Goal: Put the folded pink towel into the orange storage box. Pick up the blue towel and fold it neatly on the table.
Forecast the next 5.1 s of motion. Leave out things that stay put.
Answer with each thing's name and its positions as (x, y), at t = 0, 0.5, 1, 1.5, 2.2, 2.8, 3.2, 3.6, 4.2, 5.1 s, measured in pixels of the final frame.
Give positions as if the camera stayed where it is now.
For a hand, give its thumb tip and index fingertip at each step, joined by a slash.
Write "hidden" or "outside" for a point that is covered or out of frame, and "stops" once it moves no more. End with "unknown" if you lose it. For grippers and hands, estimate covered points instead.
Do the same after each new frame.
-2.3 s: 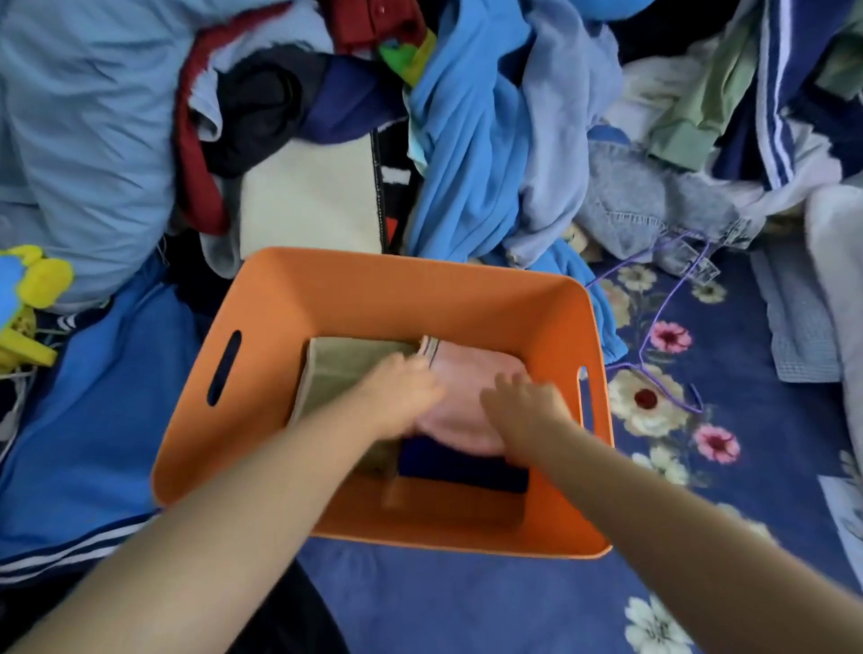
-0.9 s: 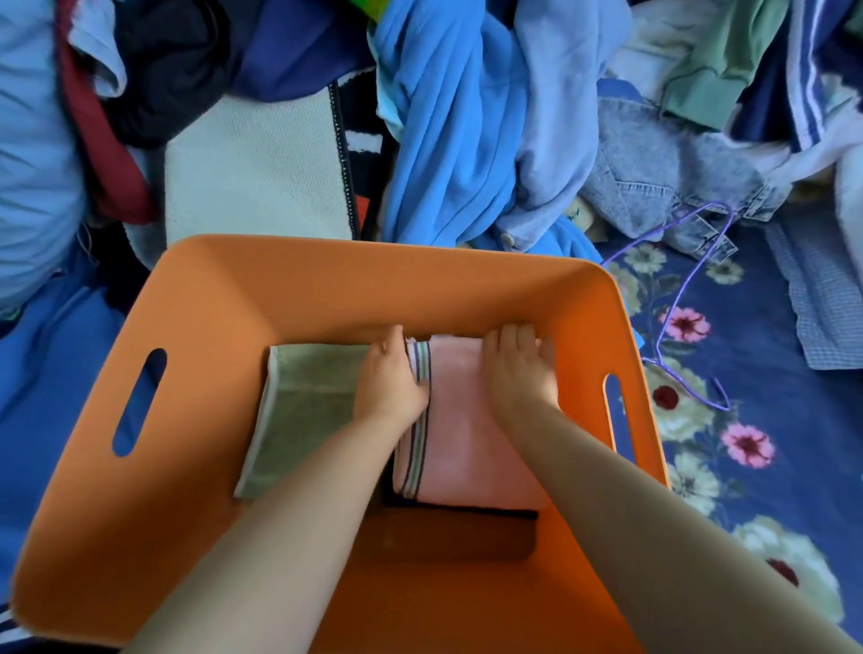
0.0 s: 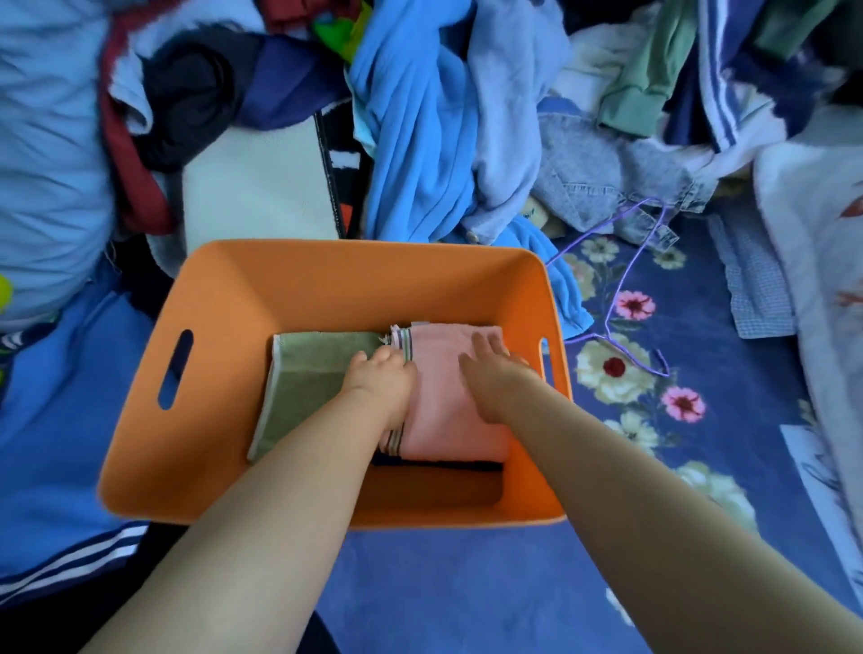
pink towel with striped edge: (444, 394) (568, 651) hidden hidden hidden hidden hidden hidden hidden hidden
left hand: (399, 397)/(409, 360) (665, 449)/(607, 332) unknown
right hand: (484, 394)/(462, 351) outside unknown

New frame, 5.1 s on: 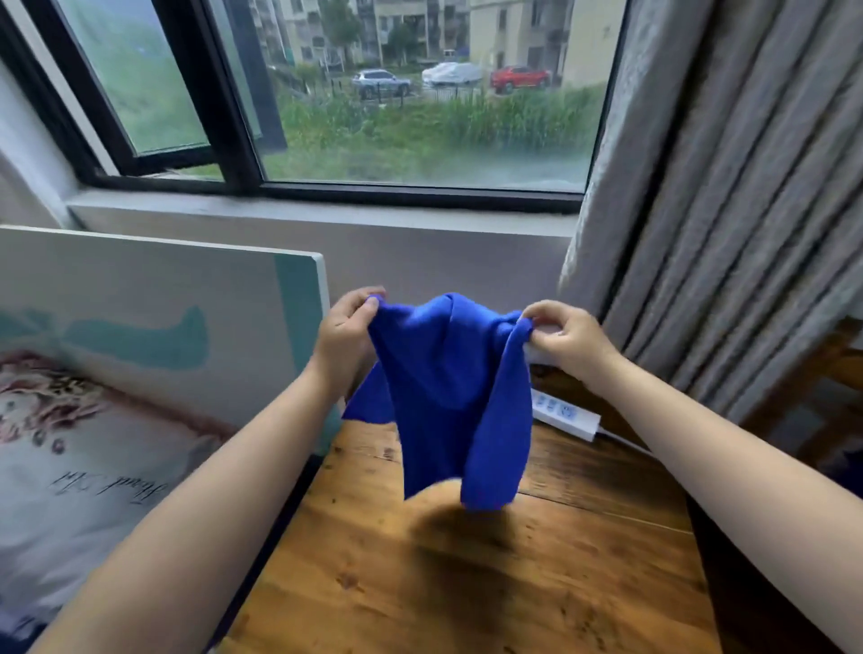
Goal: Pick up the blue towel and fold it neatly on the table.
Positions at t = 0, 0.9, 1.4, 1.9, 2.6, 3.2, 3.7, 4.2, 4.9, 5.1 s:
blue towel: (452, 391) (451, 570) (457, 588) (471, 591) (482, 593) (457, 636) (458, 645) (457, 644) (463, 639) (466, 639)
left hand: (368, 303)/(386, 310) (385, 547)/(369, 540) (339, 509)/(338, 482) (356, 520)/(366, 531) (399, 480)/(401, 484) (355, 516)/(358, 518) (407, 507)/(399, 512) (356, 523)/(346, 524) (353, 507)/(351, 507) (345, 518)/(340, 516)
right hand: (529, 334)/(517, 323) (513, 530)/(514, 536) (477, 470)/(464, 452) (501, 519)/(502, 522) (507, 460)/(501, 467) (496, 575)/(487, 562) (503, 597)/(492, 582) (472, 515)/(476, 515) (488, 506)/(490, 509) (485, 501)/(475, 500)

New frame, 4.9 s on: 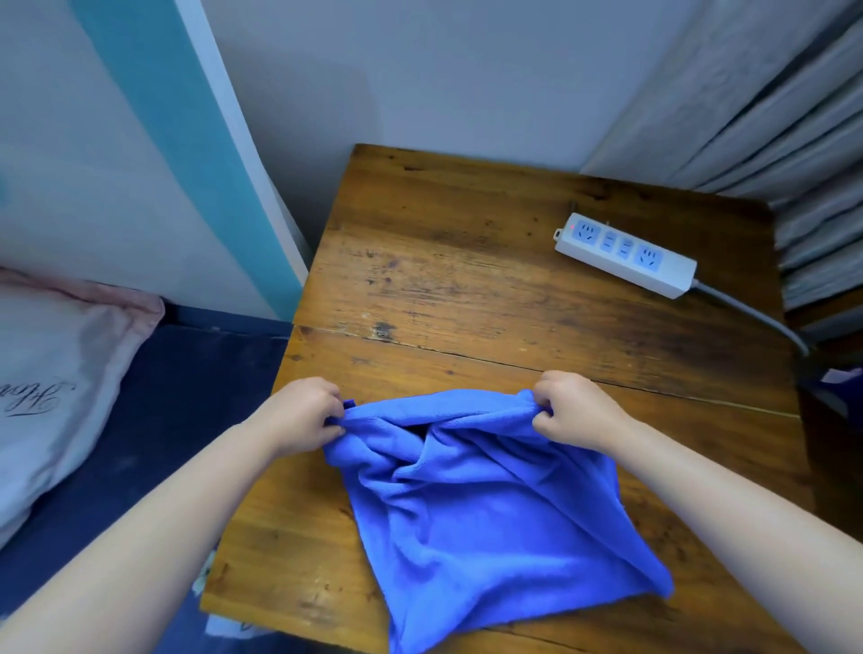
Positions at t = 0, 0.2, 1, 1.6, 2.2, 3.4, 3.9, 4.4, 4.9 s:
blue towel: (488, 512) (491, 511) (481, 486) (611, 200) (510, 398) (501, 405) (513, 420) (513, 420) (506, 418)
left hand: (346, 420)/(342, 414) (337, 435)/(329, 429) (305, 367)/(302, 382) (267, 137)/(266, 137) (351, 557)/(357, 527) (364, 518)/(369, 513) outside/(360, 624) (381, 615)/(383, 591) (368, 574)/(380, 554)
right hand: (546, 409)/(553, 418) (537, 399)/(526, 401) (604, 325)/(596, 331) outside (699, 546)/(698, 561) (645, 551)/(624, 528) (674, 563)/(668, 547) (715, 617)/(705, 594) (685, 603)/(676, 578)

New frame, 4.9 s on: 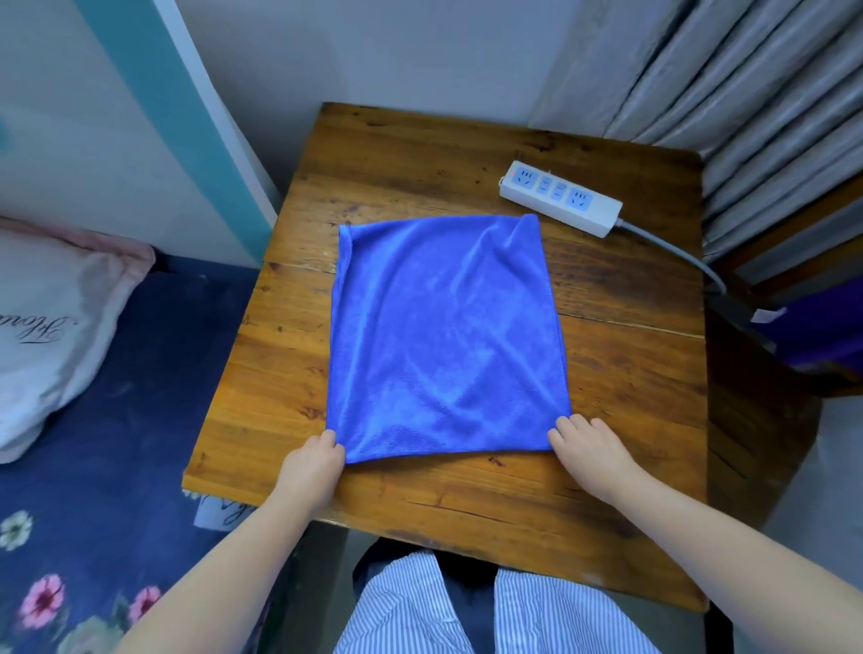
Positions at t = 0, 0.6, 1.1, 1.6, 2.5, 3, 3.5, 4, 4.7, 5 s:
blue towel: (446, 340) (445, 338) (431, 140) (447, 317) (432, 404) (437, 391) (435, 391) (439, 386) (436, 385) (443, 323)
left hand: (321, 461)/(333, 449) (333, 475)/(322, 446) (227, 46)/(211, 36) (294, 352)/(289, 344) (355, 297)/(347, 296) (362, 256)/(363, 254) (344, 257)/(345, 254) (357, 235)/(360, 247) (353, 239)/(365, 240) (346, 183)/(346, 184)
right hand: (585, 485)/(577, 463) (595, 466)/(585, 456) (767, 56)/(774, 42) (568, 434)/(562, 413) (545, 363)/(547, 370) (550, 290)/(559, 298) (575, 286)/(577, 299) (582, 286)/(578, 291) (570, 290)/(559, 284) (587, 245)/(579, 244)

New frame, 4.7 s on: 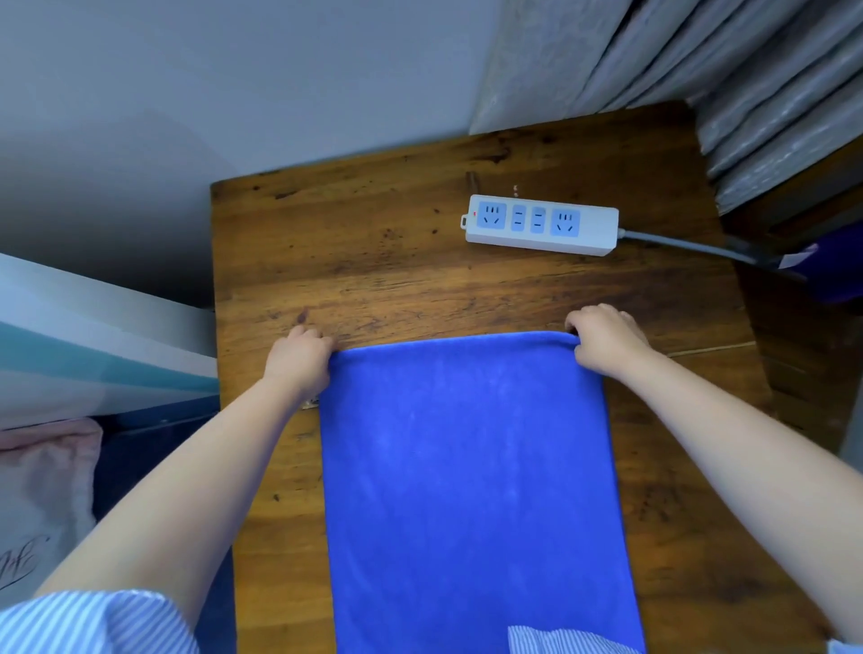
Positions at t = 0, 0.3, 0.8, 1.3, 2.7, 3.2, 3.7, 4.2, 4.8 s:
blue towel: (472, 496) (457, 438) (459, 464) (462, 486) (461, 467) (461, 462) (458, 466) (455, 464) (456, 473)
left hand: (314, 358)/(327, 345) (279, 309)/(279, 305) (272, 488)/(278, 482) (276, 582)/(288, 577) (409, 489)/(399, 449) (455, 453)/(433, 409) (453, 451)/(431, 406) (463, 447)/(444, 403) (418, 457)/(402, 419)
right hand: (587, 337)/(569, 326) (597, 289)/(587, 290) (649, 443)/(635, 439) (662, 579)/(643, 572) (533, 517)/(535, 466) (569, 494)/(575, 458) (571, 481)/(601, 427) (565, 493)/(582, 429) (563, 491)/(562, 453)

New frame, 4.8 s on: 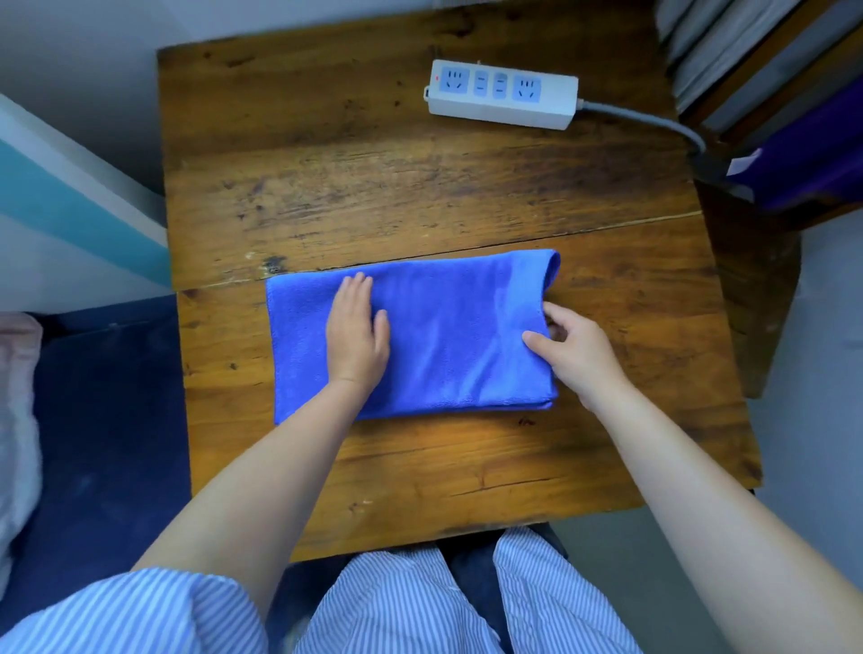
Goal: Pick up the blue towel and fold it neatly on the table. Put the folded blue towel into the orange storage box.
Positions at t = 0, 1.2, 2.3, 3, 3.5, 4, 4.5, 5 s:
blue towel: (418, 337) (347, 340) (341, 333) (268, 646) outside outside outside outside
left hand: (380, 313)/(365, 283) (293, 392)/(279, 385) (322, 438)/(308, 418) outside outside outside outside outside
right hand: (520, 335)/(520, 305) (389, 427)/(375, 361) (404, 362)/(398, 353) (253, 574)/(236, 544) outside outside outside outside

